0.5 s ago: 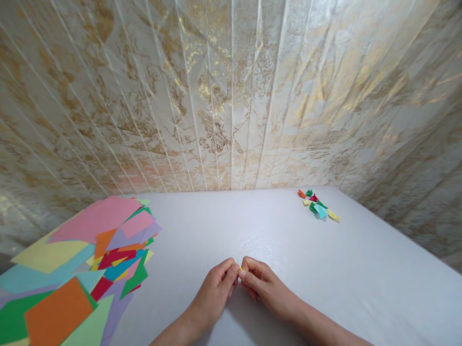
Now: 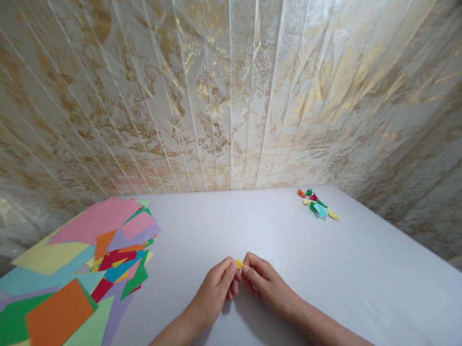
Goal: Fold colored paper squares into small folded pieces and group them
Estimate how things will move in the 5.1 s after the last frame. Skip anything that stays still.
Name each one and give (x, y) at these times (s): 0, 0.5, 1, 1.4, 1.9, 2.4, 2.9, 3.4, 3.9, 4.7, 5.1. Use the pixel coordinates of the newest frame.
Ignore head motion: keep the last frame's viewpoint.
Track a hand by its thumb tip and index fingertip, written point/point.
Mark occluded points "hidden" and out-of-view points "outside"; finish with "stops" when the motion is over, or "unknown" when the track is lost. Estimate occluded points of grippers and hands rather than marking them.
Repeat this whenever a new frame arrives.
small folded yellow paper: (239, 264) (239, 260) (236, 262) (239, 272) (241, 277) (241, 275) (240, 275) (241, 272) (238, 275) stops
left hand: (239, 261)/(239, 282) (236, 261)/(237, 267) (232, 267)/(234, 267) (235, 275)/(237, 276) (235, 277)/(238, 279) (234, 275)/(238, 278) (235, 276)/(239, 281) (233, 275)/(237, 281) (229, 274)/(235, 277) (231, 274)/(236, 280) (227, 277)/(235, 281)
right hand: (240, 263)/(247, 279) (242, 263)/(250, 278) (247, 267)/(240, 266) (248, 272)/(241, 274) (249, 275)/(242, 278) stops

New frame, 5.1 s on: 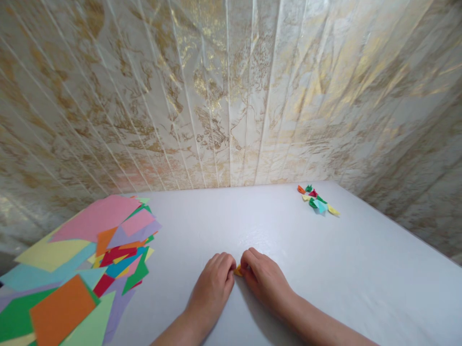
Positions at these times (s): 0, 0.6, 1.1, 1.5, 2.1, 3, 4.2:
left hand: (226, 272)/(234, 276) (230, 277)/(237, 279) (236, 276)/(238, 278) stops

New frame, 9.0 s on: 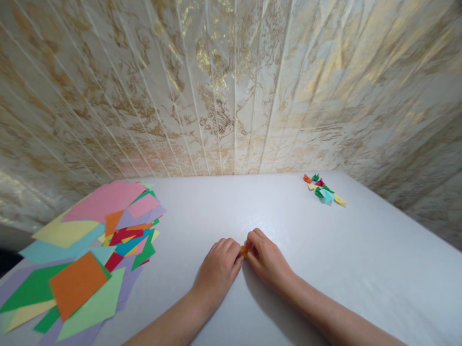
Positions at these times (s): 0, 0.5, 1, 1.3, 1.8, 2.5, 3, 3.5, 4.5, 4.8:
small folded yellow paper: (243, 251) (243, 252) (244, 252) (245, 251) (241, 258) (241, 258) (242, 261) (241, 259) stops
right hand: (252, 251)/(248, 253) (249, 249)/(246, 252) (254, 252)/(246, 253) (252, 253)/(243, 254) (253, 257)/(240, 258) (248, 261)/(243, 259) (249, 262)/(244, 261) (249, 262)/(243, 261) (252, 258)/(244, 258) (247, 255)/(243, 260)

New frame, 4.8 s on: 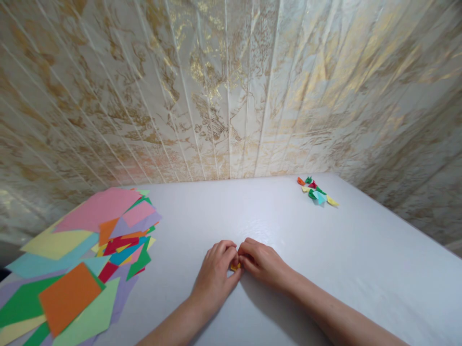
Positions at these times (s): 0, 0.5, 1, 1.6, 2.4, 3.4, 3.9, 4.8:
small folded yellow paper: (235, 265) hidden hidden (235, 262) (238, 264) (241, 256) (238, 253) (237, 248)
left hand: (235, 267)/(236, 271) (235, 275)/(243, 275) (237, 266)/(244, 271) (234, 266)/(239, 266) (233, 266)/(241, 266) (237, 262)/(240, 263) (232, 258)/(237, 262) (232, 255)/(234, 259)
right hand: (244, 260)/(239, 265) (245, 260)/(240, 266) (245, 259)/(238, 264) (249, 262)/(245, 260) (249, 256)/(249, 260) (249, 253)/(250, 259) (247, 259)/(241, 260) (245, 253)/(243, 258)

